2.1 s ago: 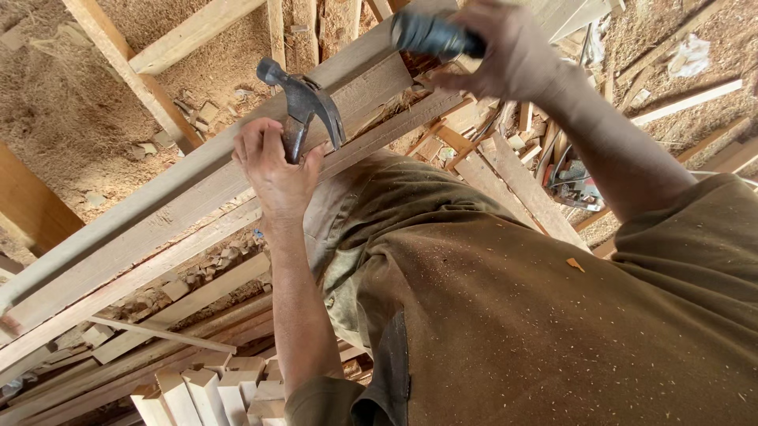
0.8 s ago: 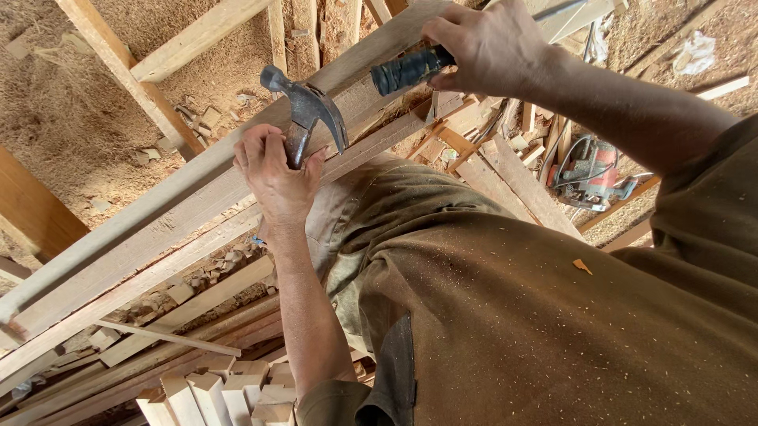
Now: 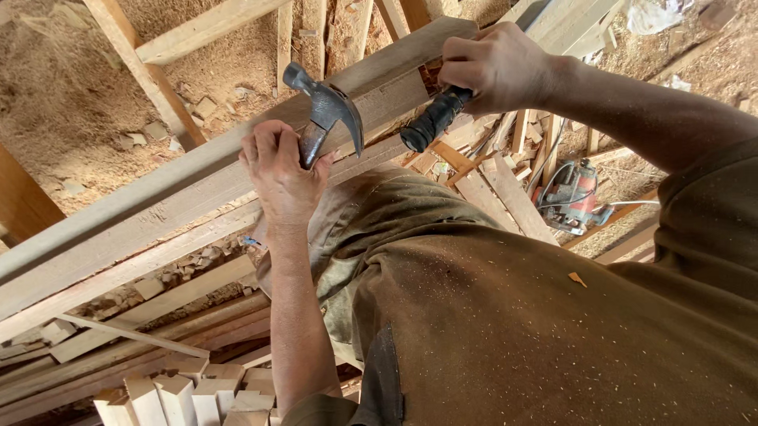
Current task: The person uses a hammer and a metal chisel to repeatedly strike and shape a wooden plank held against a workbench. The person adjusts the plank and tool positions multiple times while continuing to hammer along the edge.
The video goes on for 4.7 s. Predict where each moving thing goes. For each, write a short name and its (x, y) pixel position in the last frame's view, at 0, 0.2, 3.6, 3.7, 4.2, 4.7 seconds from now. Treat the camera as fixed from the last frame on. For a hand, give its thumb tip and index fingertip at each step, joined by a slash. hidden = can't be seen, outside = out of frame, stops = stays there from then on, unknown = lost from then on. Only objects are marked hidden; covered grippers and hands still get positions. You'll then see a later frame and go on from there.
claw hammer with wooden handle: (315, 133) (297, 135) hidden hidden hidden (232, 217)
metal chisel with black taped handle: (464, 89) (460, 102) hidden hidden hidden (363, 131)
left hand: (329, 138)/(298, 145) (315, 149)/(278, 152) unknown
right hand: (455, 79)/(462, 81) (435, 85)/(448, 91) unknown

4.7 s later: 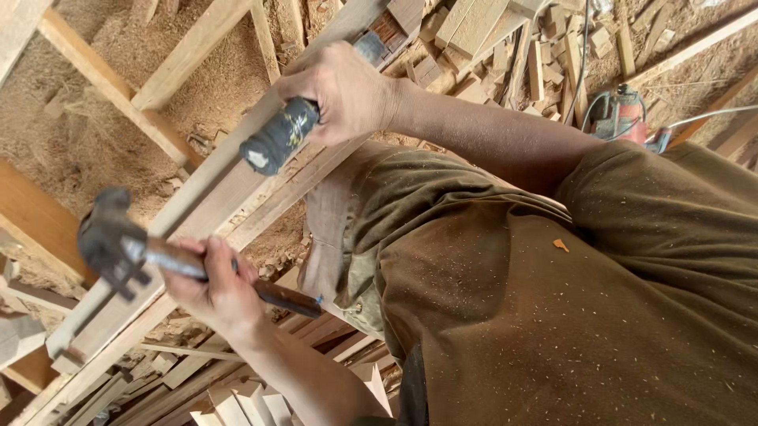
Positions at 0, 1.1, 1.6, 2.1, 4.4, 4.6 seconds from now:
claw hammer with wooden handle: (172, 257) (128, 352) (250, 254) (176, 304) (237, 174) (202, 221)
metal chisel with black taped handle: (310, 109) (295, 117) (298, 119) (295, 110) outside (447, 50)
left hand: (212, 244)/(206, 257) (262, 251)/(238, 235) (269, 242)/(264, 243) (237, 257)/(232, 261) (251, 203)/(211, 178) (224, 242)/(177, 219)
right hand: (295, 121)/(295, 108) (286, 134)/(277, 121) (285, 133)/(279, 129) (284, 119)/(287, 117) outside (404, 50)/(423, 32)

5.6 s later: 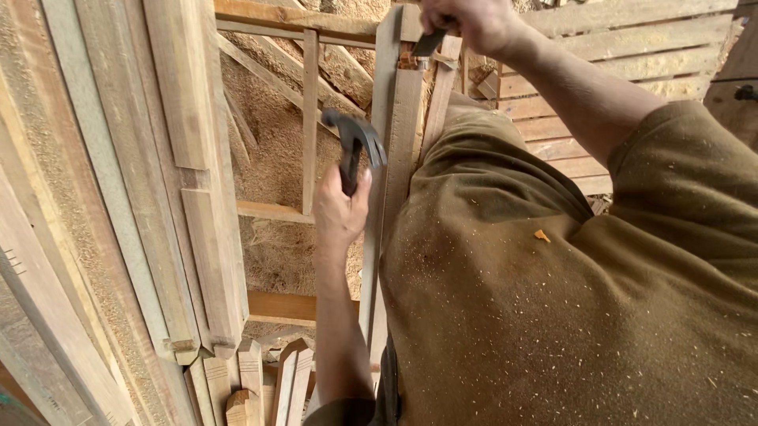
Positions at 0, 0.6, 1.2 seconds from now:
claw hammer with wooden handle: (351, 160) (405, 69) (365, 57)
left hand: (365, 174)/(353, 185) (403, 75)/(383, 72) (391, 55)/(360, 10)
right hand: (429, 3)/(444, 29) (417, 43)/(414, 35) unknown

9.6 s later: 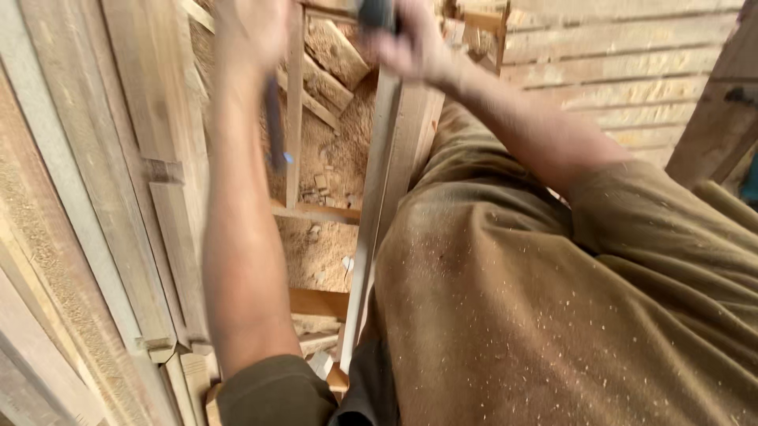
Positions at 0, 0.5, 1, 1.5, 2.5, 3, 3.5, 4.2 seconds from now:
claw hammer with wooden handle: hidden (315, 155) (364, 125) (393, 121) (364, 110) (354, 177) (360, 107) (391, 101)
metal chisel with black taped handle: (378, 18) (424, 30) (441, 25) (445, 17) (451, 2) (454, 9) (458, 16) (467, 23)
right hand: (365, 33)/(369, 40) (418, 33)/(416, 30) (401, 67)/(400, 45) (383, 98)/(389, 81) outside/(425, 11) (380, 24)/(379, 22) (419, 29)/(424, 29) (437, 32)/(434, 32)

